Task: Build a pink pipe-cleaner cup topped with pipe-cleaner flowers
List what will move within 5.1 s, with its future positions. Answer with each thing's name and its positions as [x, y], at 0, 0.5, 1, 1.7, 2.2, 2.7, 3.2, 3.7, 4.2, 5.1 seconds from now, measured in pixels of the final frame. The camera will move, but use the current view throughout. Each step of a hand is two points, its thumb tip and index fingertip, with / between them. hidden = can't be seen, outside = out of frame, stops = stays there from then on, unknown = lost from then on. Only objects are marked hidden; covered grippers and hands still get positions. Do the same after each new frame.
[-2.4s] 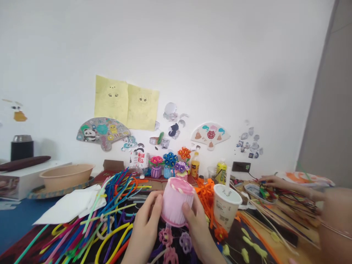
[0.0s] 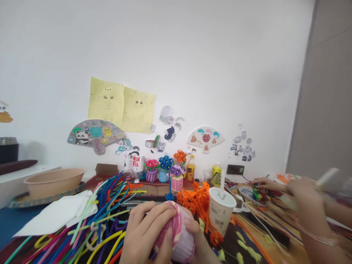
pink pipe-cleaner cup with googly eye: [176, 232] [176, 229] [177, 229] [169, 222] [169, 224] [171, 224] [172, 220] [172, 222] [174, 221] [176, 214]
left hand: [166, 228]/[176, 213] [165, 225]/[172, 210] [181, 245]/[171, 200] [171, 226]/[169, 205] [171, 228]/[170, 209] [180, 233]/[169, 199] [178, 229]/[174, 207] [174, 227]/[175, 208] [183, 235]/[173, 201] [174, 227]/[163, 207]

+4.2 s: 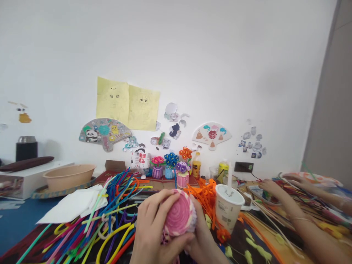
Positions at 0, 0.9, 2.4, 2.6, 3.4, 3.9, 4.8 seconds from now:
left hand: [188, 229]/[177, 196] [179, 221]/[168, 202] [182, 221]/[178, 201] [173, 217]/[170, 196] [174, 221]/[172, 205] [187, 235]/[176, 205] [174, 220]/[171, 201]
right hand: [191, 196]/[169, 197] [194, 196]/[174, 193] [191, 197]/[174, 196] [184, 205]/[172, 195] [190, 211]/[172, 199] [191, 209]/[175, 198] [193, 223]/[174, 195]

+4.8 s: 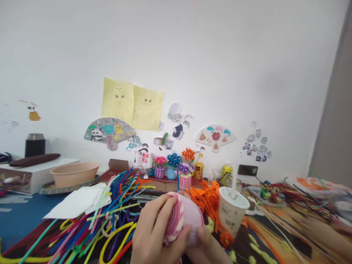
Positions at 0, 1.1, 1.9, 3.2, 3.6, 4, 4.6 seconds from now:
pink pipe-cleaner cup with googly eye: [184, 219] [183, 220] [181, 220] [179, 221] [178, 220] [180, 217] [184, 209]
left hand: [179, 220]/[175, 201] [184, 226]/[180, 203] [181, 224]/[178, 203] [181, 227]/[181, 211] [182, 228]/[180, 210] [177, 214]/[178, 212] [150, 193]/[145, 217]
right hand: [198, 224]/[178, 195] [191, 209]/[173, 198] [190, 207]/[170, 200] [189, 210]/[162, 216] [187, 210]/[163, 214] [188, 215]/[176, 210] [194, 242]/[186, 189]

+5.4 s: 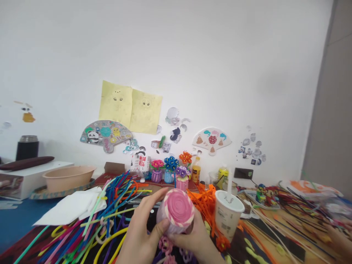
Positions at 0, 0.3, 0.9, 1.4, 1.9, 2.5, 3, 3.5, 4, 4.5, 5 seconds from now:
pink pipe-cleaner cup with googly eye: [175, 211] [182, 209] [180, 212] [177, 216] [175, 217] [174, 217] [171, 219] [167, 226] [177, 210] [173, 211] [180, 206]
left hand: [168, 215]/[166, 192] [169, 216]/[174, 200] [169, 216]/[174, 199] [166, 217]/[177, 201] [163, 218]/[178, 203] [162, 219]/[177, 205] [164, 203]/[166, 193] [170, 205]/[172, 197] [172, 210]/[169, 192] [182, 227]/[170, 194] [176, 223]/[169, 189]
right hand: [169, 238]/[175, 201] [170, 217]/[181, 193] [167, 219]/[181, 197] [165, 223]/[177, 197] [163, 226]/[173, 198] [162, 228]/[173, 199] [159, 238]/[166, 204] [159, 249]/[162, 210] [164, 231]/[176, 193] [163, 228]/[176, 194] [169, 223]/[183, 193]

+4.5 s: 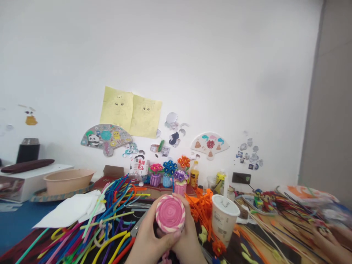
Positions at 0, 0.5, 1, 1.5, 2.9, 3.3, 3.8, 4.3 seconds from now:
pink pipe-cleaner cup with googly eye: [171, 214] [177, 209] [177, 220] [177, 219] [175, 223] [174, 216] [171, 205] [170, 215]
left hand: [178, 229]/[168, 197] [173, 225]/[167, 192] [184, 237]/[175, 201] [182, 236]/[174, 197] [165, 220]/[174, 205] [161, 206]/[163, 195] [169, 216]/[161, 192] [165, 218]/[164, 198]
right hand: [161, 231]/[174, 197] [166, 226]/[180, 196] [168, 217]/[174, 202] [173, 217]/[177, 201] [172, 240]/[170, 201] [186, 207]/[174, 194] [180, 216]/[178, 190] [169, 233]/[169, 198]

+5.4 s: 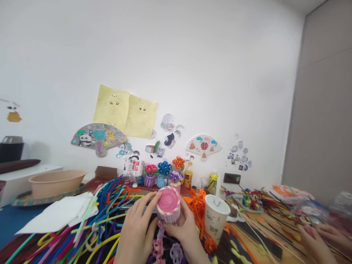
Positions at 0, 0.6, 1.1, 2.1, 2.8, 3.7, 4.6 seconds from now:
pink pipe-cleaner cup with googly eye: [168, 205] [167, 207] [160, 207] [133, 191] [142, 199] [145, 207] [152, 218]
left hand: [154, 215]/[162, 194] [154, 217]/[157, 196] [152, 201]/[147, 190] [129, 192]/[131, 187] [142, 196]/[138, 191] [149, 203]/[143, 200] [142, 220]/[147, 208]
right hand: [163, 227]/[172, 195] [164, 224]/[170, 197] [173, 210]/[168, 202] [172, 209]/[166, 221] [170, 209]/[167, 226] [159, 232]/[155, 235] [162, 224]/[159, 214]

